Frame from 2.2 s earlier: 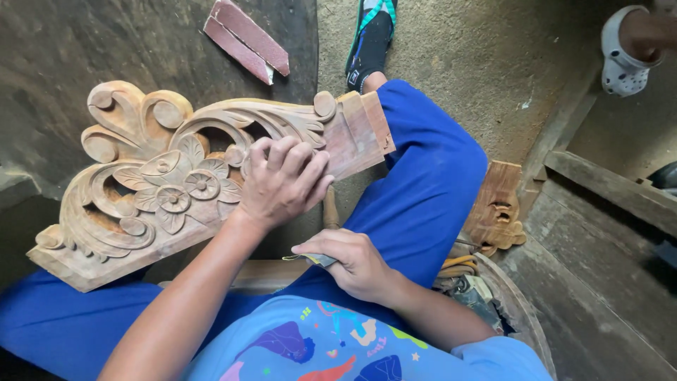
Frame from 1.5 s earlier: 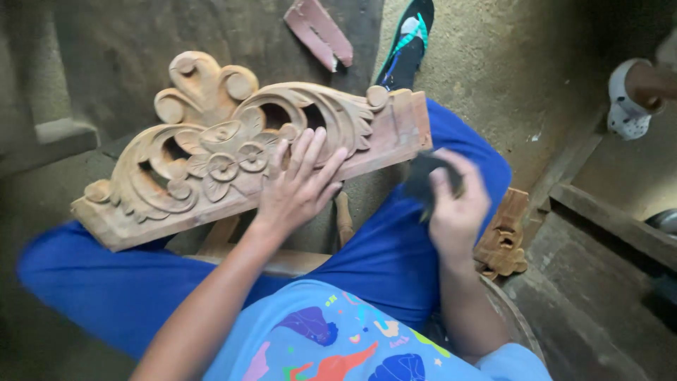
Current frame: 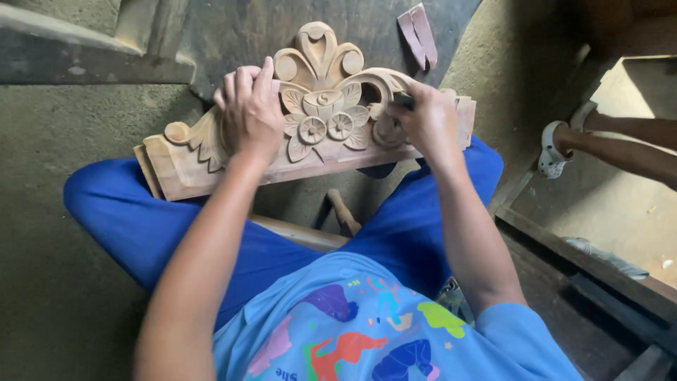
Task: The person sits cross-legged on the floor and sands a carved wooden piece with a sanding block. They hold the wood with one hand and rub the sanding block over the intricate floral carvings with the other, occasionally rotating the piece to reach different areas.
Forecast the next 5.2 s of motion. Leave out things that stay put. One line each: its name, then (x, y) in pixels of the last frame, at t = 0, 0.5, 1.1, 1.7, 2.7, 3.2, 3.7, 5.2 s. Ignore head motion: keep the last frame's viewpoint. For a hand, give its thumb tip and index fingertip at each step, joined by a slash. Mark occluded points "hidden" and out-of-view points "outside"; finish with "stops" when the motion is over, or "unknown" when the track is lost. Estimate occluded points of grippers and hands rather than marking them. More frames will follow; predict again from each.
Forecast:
carved wooden floral panel: (320, 125) (324, 138) (320, 124) (318, 128) (285, 112) (284, 110) (290, 109) (294, 116)
dark folded sandpaper with yellow backing: (400, 105) (424, 188) (447, 158) (385, 137) (316, 70) (313, 61) (331, 86) (299, 53)
left hand: (274, 81)/(269, 61) (304, 180)/(251, 151) (189, 141)/(149, 127) (255, 69)/(247, 62) (230, 31)/(226, 37) (231, 30)/(223, 33) (232, 33)/(224, 38) (237, 36)/(226, 38)
right hand: (388, 108)/(401, 103) (420, 174)/(428, 170) (449, 130)/(457, 136) (373, 123)/(380, 117) (308, 68)/(322, 70) (300, 57)/(319, 59) (321, 76)/(325, 66) (290, 52)/(292, 47)

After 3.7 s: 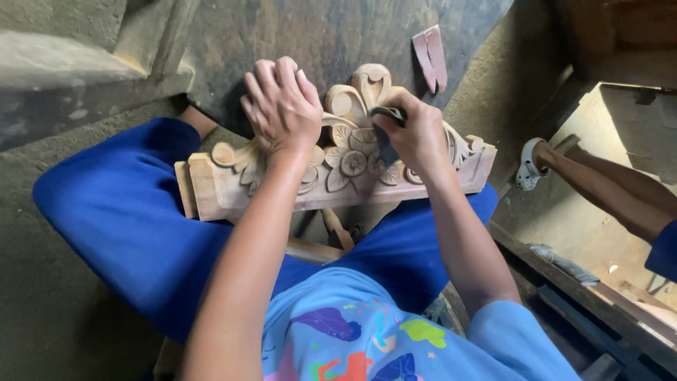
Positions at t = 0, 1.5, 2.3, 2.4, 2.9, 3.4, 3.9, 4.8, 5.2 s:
dark folded sandpaper with yellow backing: (386, 129) (362, 98) (354, 96) (355, 87) (379, 101) hidden hidden (380, 127) (392, 154)
left hand: (302, 75)/(292, 79) (304, 77)/(293, 78) (305, 77)/(293, 81) (307, 77)/(296, 80) (304, 77)/(293, 83) (299, 76)/(293, 82) (278, 75)/(282, 67) (291, 76)/(294, 78) (378, 182)/(363, 151)
right hand: (377, 118)/(383, 110) (353, 95)/(357, 92) (344, 102)/(351, 93) (350, 95)/(353, 89) (365, 94)/(375, 91) (350, 120)/(339, 123) (324, 136)/(336, 134) (368, 124)/(371, 114) (383, 124)/(387, 132)

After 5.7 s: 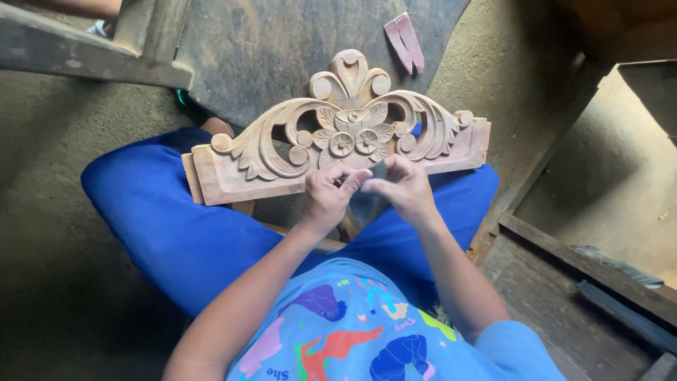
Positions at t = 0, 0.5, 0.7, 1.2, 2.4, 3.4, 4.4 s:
dark folded sandpaper with yellow backing: (365, 199) (363, 163) (356, 165) (364, 215) (347, 99) (325, 98) (326, 99)
left hand: (370, 172)/(365, 178) (350, 159)/(339, 150) (334, 158)/(333, 148) (344, 190)/(343, 185) (294, 55)/(287, 65) (290, 51)/(285, 62) (290, 51)/(288, 63)
right hand: (360, 189)/(371, 176) (357, 149)/(369, 152) (358, 168)/(366, 167) (358, 216)/(372, 224) (353, 102)/(357, 99) (333, 102)/(330, 97) (334, 101)/(328, 96)

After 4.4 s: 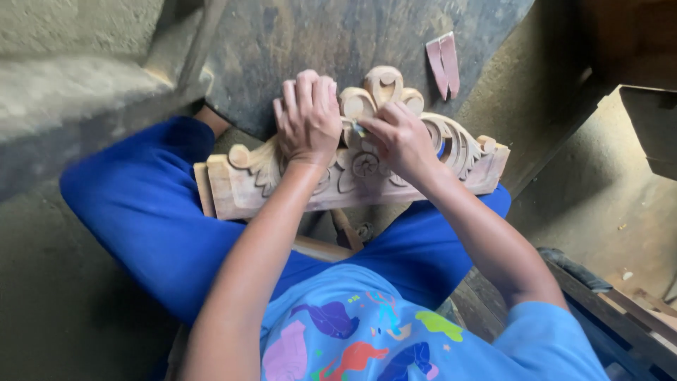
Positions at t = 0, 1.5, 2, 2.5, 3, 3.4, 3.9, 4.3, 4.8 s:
dark folded sandpaper with yellow backing: (359, 128) (362, 123) (370, 112) (378, 102) (414, 177) (422, 196) (375, 123) (420, 41) (411, 37)
pink split sandpaper piece: (443, 66) (443, 66) (443, 66) (443, 66) (443, 66) (443, 66) (443, 66) (418, 91) (386, 125)
left hand: (334, 82)/(327, 91) (334, 85)/(324, 94) (331, 85)/(323, 95) (330, 87)/(323, 96) (336, 90)/(328, 98) (350, 89)/(351, 90) (357, 102)/(358, 95) (359, 99)/(355, 94) (345, 95)/(346, 90)
right hand: (368, 131)/(362, 125) (364, 131)/(371, 133) (378, 108)/(374, 100) (373, 105)/(388, 91) (392, 149)/(393, 144) (412, 191)/(412, 184) (386, 134)/(385, 115) (426, 28)/(436, 13) (392, 121)/(394, 116)

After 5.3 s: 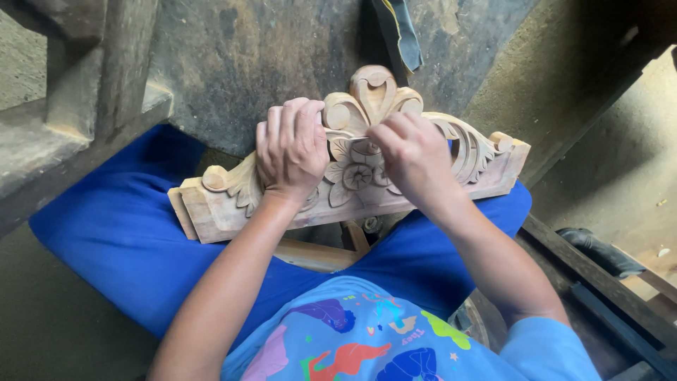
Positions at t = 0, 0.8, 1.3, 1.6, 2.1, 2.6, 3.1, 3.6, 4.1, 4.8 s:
carved wooden floral panel: (360, 169) (359, 173) (362, 175) (363, 173) (366, 174) (376, 169) (395, 185) (392, 178) (395, 177) (404, 170)
dark folded sandpaper with yellow backing: (400, 34) (400, 34) (400, 34) (400, 34) (400, 34) (400, 34) (410, 35) (372, 127) (365, 141) (383, 138)
pink split sandpaper piece: (360, 139) (346, 129) (355, 126) (354, 131) (403, 74) (459, 7) (461, 22) stops
left hand: (316, 115)/(320, 104) (317, 118)/(321, 106) (319, 120)/(323, 109) (320, 120)/(323, 109) (320, 119)/(325, 108) (351, 136)/(352, 123) (393, 135)/(342, 70) (370, 143)/(384, 106) (352, 141)/(372, 134) (376, 131)/(392, 128)
right hand: (375, 135)/(372, 137) (359, 131)/(361, 134) (367, 130)/(372, 132) (370, 135)/(373, 139) (380, 132)/(382, 138) (457, 19)/outside (429, 88)/(433, 98) (484, 120)/(486, 121) (480, 116)/(481, 116) (477, 103)/(470, 100)

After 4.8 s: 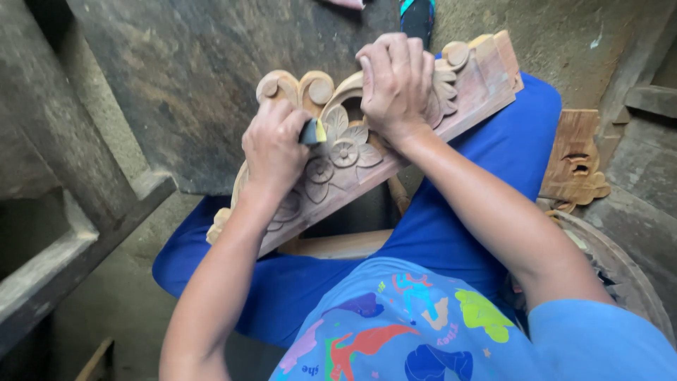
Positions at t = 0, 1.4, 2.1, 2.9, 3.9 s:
carved wooden floral panel: (338, 153) (316, 158) (303, 151) (286, 174) (291, 175)
dark folded sandpaper with yellow backing: (313, 132) (255, 190) (326, 193) (298, 125) hidden
left hand: (297, 132)/(305, 123) (241, 203)/(244, 189) (306, 187)/(303, 179) (197, 144)/(205, 141) (197, 145)/(205, 140)
right hand: (363, 61)/(364, 58) (352, 64)/(356, 60) (317, 187)/(314, 172) (299, 134)/(301, 123) (286, 136)/(284, 131)

